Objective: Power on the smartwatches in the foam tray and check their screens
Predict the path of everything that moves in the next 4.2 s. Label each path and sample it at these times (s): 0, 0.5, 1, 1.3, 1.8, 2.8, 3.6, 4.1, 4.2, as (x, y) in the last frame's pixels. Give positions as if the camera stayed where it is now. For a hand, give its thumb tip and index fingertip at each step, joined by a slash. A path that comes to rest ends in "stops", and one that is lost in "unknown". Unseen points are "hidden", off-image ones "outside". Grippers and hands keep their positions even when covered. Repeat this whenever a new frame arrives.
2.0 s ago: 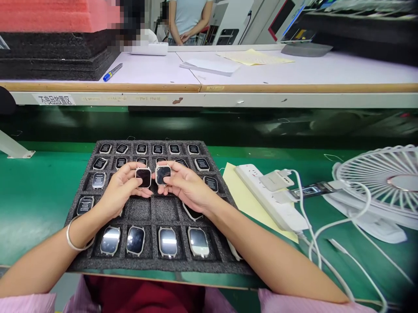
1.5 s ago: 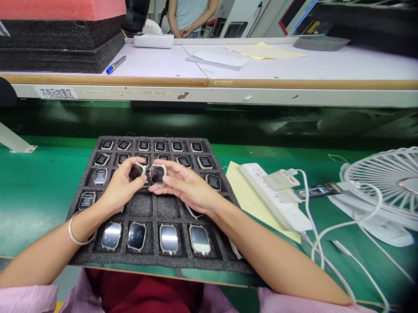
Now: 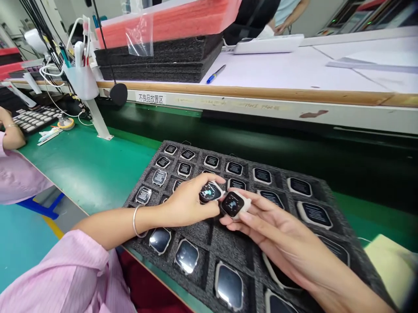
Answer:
square silver smartwatch: (234, 203) (235, 204) (238, 200) (239, 201) (241, 206) (242, 208) (246, 209) stops
right hand: (236, 208)/(226, 191) (236, 207)/(227, 190) (246, 208)/(229, 187) (246, 211)/(231, 188) (250, 216)/(232, 192) (251, 218)/(232, 194) (257, 219)/(236, 194) stops

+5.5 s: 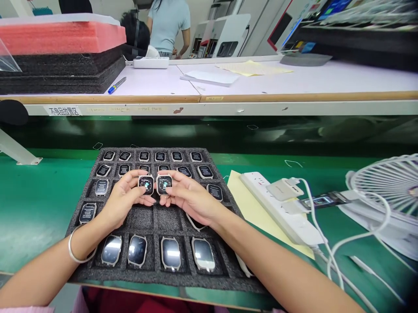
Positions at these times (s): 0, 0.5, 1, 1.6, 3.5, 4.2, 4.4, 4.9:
square silver smartwatch: (164, 184) (165, 186) (165, 186) (167, 188) (187, 282) (170, 178) (170, 179) (169, 184)
right hand: (163, 189)/(158, 173) (162, 189)/(158, 177) (163, 194)/(158, 178) (163, 186)/(160, 179) outside/(162, 261) (171, 182)/(168, 168) (170, 187)/(166, 170) (167, 191)/(163, 172)

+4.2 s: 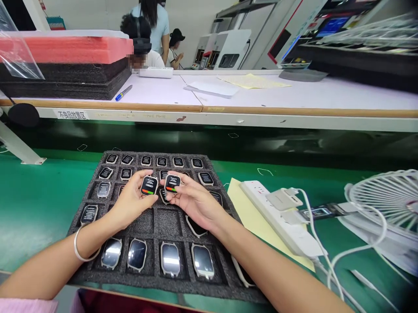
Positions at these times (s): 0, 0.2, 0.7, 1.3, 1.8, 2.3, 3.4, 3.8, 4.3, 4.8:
square silver smartwatch: (150, 184) (151, 185) (151, 191) (150, 188) (148, 184) (149, 184) (153, 187) (155, 192) (155, 190) (153, 141)
square silver smartwatch: (172, 183) (172, 184) (171, 188) (170, 188) (170, 185) (170, 186) (172, 187) (175, 189) (174, 188) (187, 141)
left hand: (161, 197)/(154, 172) (154, 189)/(151, 172) (148, 178)/(152, 181) (149, 181)/(151, 178) (152, 196)/(149, 173) (154, 195)/(150, 172) (157, 197)/(154, 175) (156, 193)/(156, 179) (155, 198)/(156, 178) (152, 151)/(155, 126)
right hand: (174, 187)/(170, 173) (172, 192)/(169, 175) (169, 195)/(165, 176) (170, 197)/(167, 177) (170, 195)/(167, 176) (171, 197)/(167, 176) (171, 197)/(168, 176) (170, 191)/(168, 179) (170, 194)/(167, 178) (192, 125)/(182, 126)

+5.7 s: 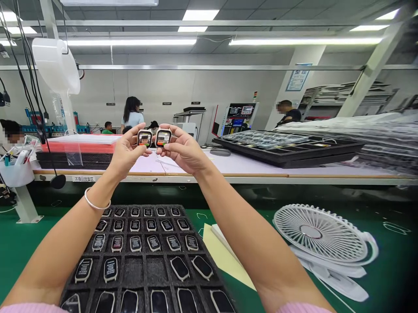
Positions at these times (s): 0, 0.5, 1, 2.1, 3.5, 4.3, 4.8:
square silver smartwatch: (144, 138) (148, 143) (144, 210) (143, 229) (141, 232) (141, 235) (136, 267)
square silver smartwatch: (163, 137) (166, 142) (157, 209) (155, 226) (156, 231) (155, 232) (158, 263)
left hand: (149, 149)/(147, 124) (154, 153)/(150, 130) (149, 219)/(146, 198) (146, 232)/(144, 221) (142, 230)/(142, 224) (146, 248)/(144, 229) (138, 275)/(142, 254)
right hand: (163, 148)/(160, 128) (166, 153)/(163, 133) (156, 218)/(153, 200) (153, 233)/(151, 221) (153, 234)/(151, 226) (155, 247)/(151, 226) (162, 275)/(157, 248)

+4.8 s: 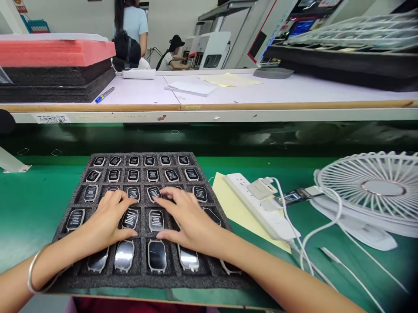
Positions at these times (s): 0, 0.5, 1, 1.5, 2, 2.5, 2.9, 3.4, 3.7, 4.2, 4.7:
square silver smartwatch: (186, 220) (190, 220) (164, 219) (124, 180) (125, 186) (125, 187) (126, 188) stops
square silver smartwatch: (212, 217) (213, 218) (207, 216) (141, 186) (146, 184) (145, 187) (144, 189) (145, 192) stops
left hand: (134, 226)/(139, 206) (196, 228)/(181, 214) (173, 227)/(172, 222) (136, 182)/(134, 170) (134, 190)/(133, 177) (134, 192)/(132, 177) (135, 193)/(135, 180) (136, 194)/(136, 181) stops
right hand: (161, 227)/(156, 201) (208, 216)/(214, 215) (201, 215)/(196, 216) (142, 183)/(138, 175) (149, 187)/(143, 176) (149, 189)/(140, 178) (150, 193)/(140, 180) (149, 196)/(140, 183) stops

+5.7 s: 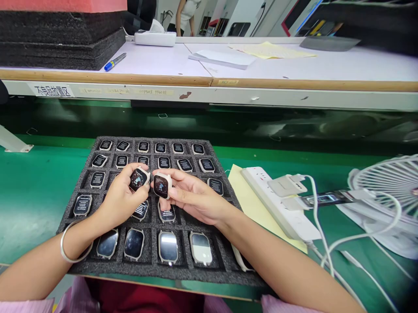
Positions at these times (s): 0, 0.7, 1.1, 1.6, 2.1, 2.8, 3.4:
square silver smartwatch: (138, 179) (139, 178) (140, 179) (140, 172) (144, 176) (146, 180) (147, 180)
square silver smartwatch: (161, 185) (162, 184) (161, 186) (164, 178) stops
left hand: (148, 183)/(147, 168) (150, 184)/(148, 168) (150, 184)/(149, 169) (146, 169)/(143, 159) (149, 178)/(146, 165) (150, 183)/(149, 170) (151, 185)/(149, 169)
right hand: (168, 192)/(155, 175) (168, 190)/(154, 174) (168, 192)/(154, 175) (167, 174)/(157, 167) (166, 182)/(159, 166) (164, 182)/(159, 170) (163, 188)/(160, 169)

